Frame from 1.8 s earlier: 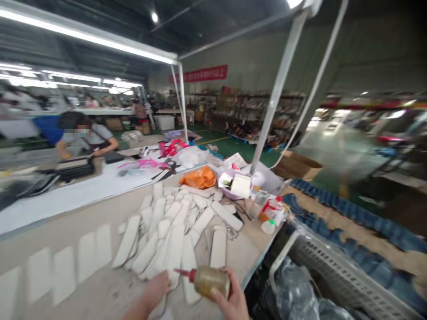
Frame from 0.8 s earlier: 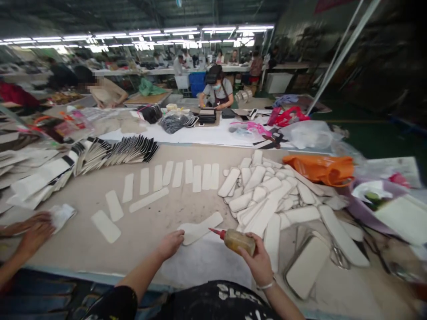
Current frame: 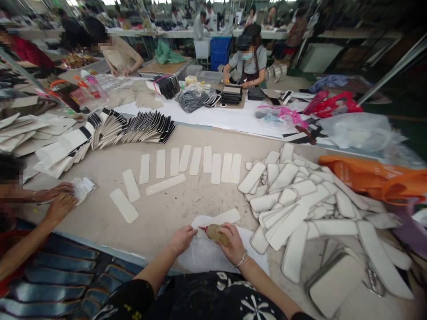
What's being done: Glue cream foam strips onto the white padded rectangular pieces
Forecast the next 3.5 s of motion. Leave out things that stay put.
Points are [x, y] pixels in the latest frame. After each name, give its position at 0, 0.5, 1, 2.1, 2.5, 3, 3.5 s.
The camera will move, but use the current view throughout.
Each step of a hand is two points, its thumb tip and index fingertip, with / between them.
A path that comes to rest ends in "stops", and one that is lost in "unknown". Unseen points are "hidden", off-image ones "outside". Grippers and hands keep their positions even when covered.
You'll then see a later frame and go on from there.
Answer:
glue squeeze bottle with red nozzle: [218, 235] [242, 228] [248, 225] [231, 236] [254, 225] [232, 231] [251, 221]
right hand: [219, 241]/[218, 231] [245, 234]/[243, 226] [249, 231]/[251, 222] [235, 241]/[230, 235] [255, 230]/[254, 222] [238, 237]/[232, 231] [253, 226]/[254, 218]

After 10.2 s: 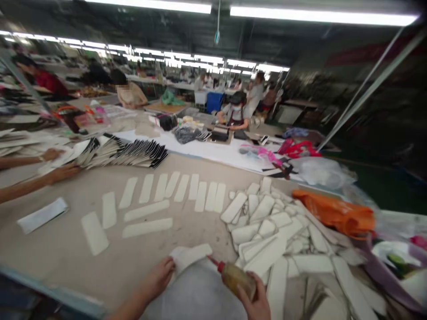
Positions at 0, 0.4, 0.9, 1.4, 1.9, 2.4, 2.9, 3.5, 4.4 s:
glue squeeze bottle with red nozzle: [236, 279] [215, 278] [190, 281] [185, 281] [211, 258] [216, 252] [188, 279] [211, 265] [219, 254]
long cream foam strip: [191, 256] [192, 257] [189, 260] [190, 259] [186, 264] stops
left hand: [169, 277]/[174, 277] [168, 282]/[176, 279] [160, 299]/[166, 294] [162, 297]/[167, 296] [164, 296]/[168, 296] [163, 296]/[169, 294] [164, 295]/[169, 293] [166, 292]/[169, 294] [167, 292]/[169, 294]
right hand: [239, 289]/[246, 276] [218, 283]/[225, 271] [193, 291]/[194, 277] [193, 287]/[185, 281] [215, 265]/[210, 258] [217, 259]/[217, 250] [190, 287]/[188, 277] [217, 272]/[210, 264] [222, 261]/[218, 252]

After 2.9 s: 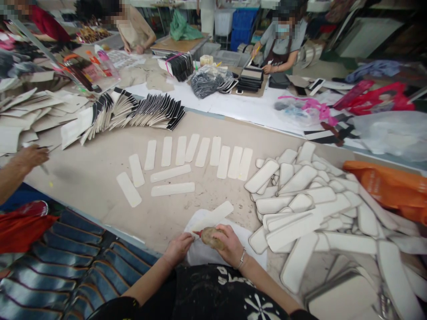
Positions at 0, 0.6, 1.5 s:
glue squeeze bottle with red nozzle: [213, 238] [236, 231] [245, 222]
right hand: [215, 244]/[212, 238] [241, 237]/[235, 231] [247, 228]/[244, 221]

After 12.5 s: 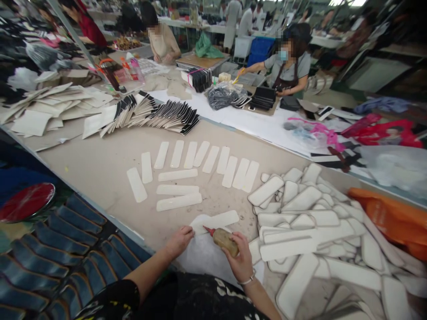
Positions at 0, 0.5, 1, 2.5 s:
glue squeeze bottle with red nozzle: [225, 242] [214, 237] [243, 233] [230, 242]
right hand: [226, 248]/[230, 238] [218, 243]/[214, 236] [246, 239]/[245, 231] [235, 250]/[233, 241]

